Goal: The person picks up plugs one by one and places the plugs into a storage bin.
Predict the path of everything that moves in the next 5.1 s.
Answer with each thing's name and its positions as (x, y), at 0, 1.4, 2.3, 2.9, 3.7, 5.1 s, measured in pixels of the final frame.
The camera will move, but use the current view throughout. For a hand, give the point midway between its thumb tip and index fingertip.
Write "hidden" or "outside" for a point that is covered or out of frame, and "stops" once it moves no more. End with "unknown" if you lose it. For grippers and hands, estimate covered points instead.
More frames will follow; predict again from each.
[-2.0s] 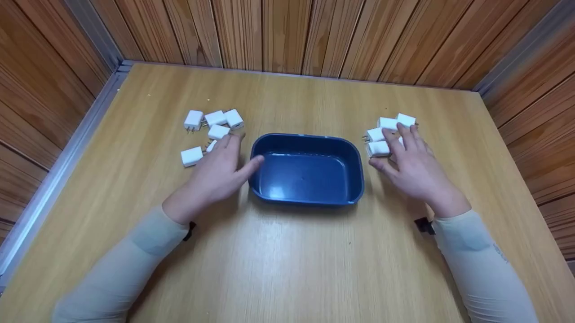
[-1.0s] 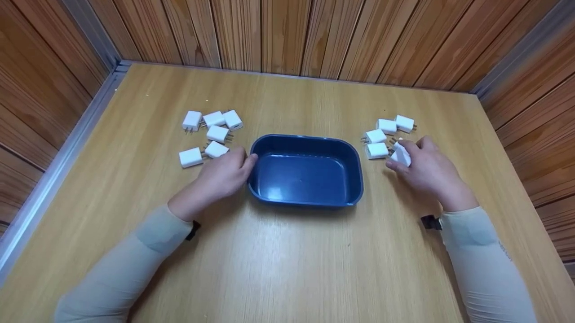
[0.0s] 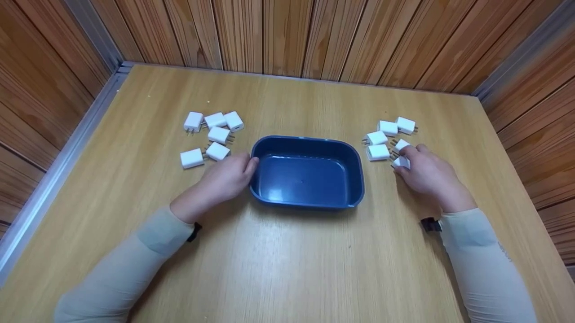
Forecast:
white plug adapter: (402, 162) (375, 167) (332, 172) (306, 179) (280, 182) (267, 182)
right hand: (400, 162) (376, 164) (333, 170) (306, 178) (280, 182) (268, 183)

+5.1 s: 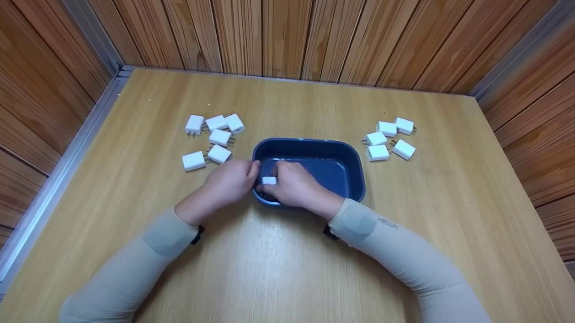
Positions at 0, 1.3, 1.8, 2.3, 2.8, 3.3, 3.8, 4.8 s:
right hand: (270, 184) (272, 186) (272, 183) (277, 177) (313, 161) (368, 135) (394, 133) (401, 148)

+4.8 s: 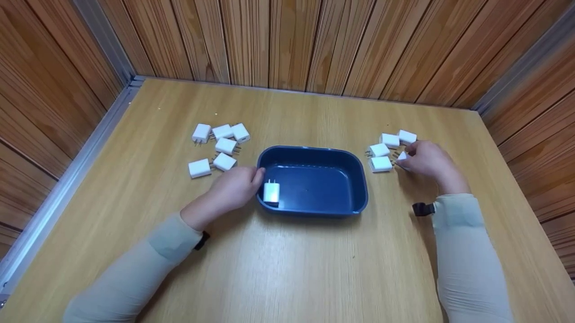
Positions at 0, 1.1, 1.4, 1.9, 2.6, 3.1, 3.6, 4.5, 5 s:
white plug adapter: (405, 159) (405, 160) (406, 160) (406, 158) (398, 150) (389, 145) (368, 151) (335, 167) (321, 172)
right hand: (404, 160) (404, 164) (405, 164) (406, 159) (400, 149) (390, 145) (370, 151) (338, 167) (322, 171)

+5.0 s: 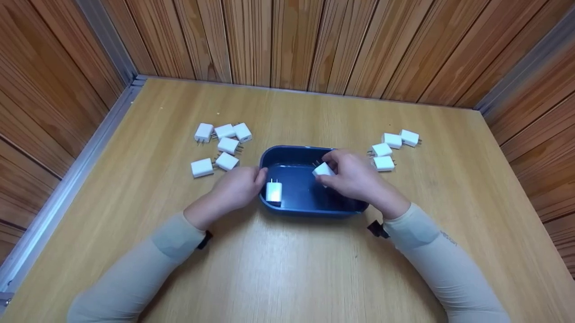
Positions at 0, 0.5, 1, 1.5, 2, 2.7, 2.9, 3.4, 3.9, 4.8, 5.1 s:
white plug adapter: (323, 172) (310, 178) (299, 185) (293, 189) (292, 190) stops
right hand: (324, 170) (311, 178) (299, 183) (294, 188) (292, 190) (291, 191) (292, 191) (293, 193) (294, 193) (320, 163) (341, 146)

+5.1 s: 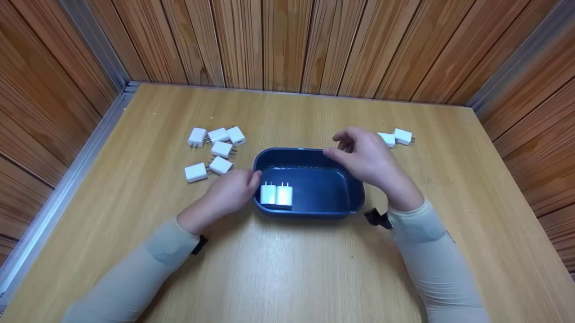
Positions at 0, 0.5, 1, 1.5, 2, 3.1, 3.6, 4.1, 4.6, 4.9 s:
white plug adapter: (376, 163) (376, 163) (376, 163) (376, 163) (375, 164) (377, 166) (378, 162) (377, 145) (370, 136) (361, 135)
right hand: (334, 147) (363, 134) (372, 148) (374, 160) (374, 163) (377, 165) (381, 161) (381, 145) (373, 136) (362, 135)

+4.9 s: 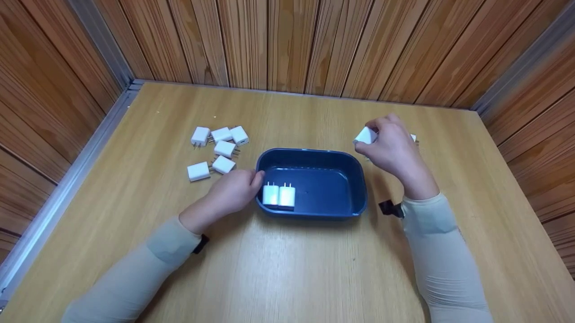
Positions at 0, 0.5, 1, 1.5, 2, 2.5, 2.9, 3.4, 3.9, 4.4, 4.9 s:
white plug adapter: (366, 137) (346, 148) (333, 160) (322, 170) (315, 179) (310, 185) (307, 190) (304, 195) stops
right hand: (366, 137) (346, 148) (333, 159) (323, 172) (314, 180) (309, 186) (305, 191) (303, 197) stops

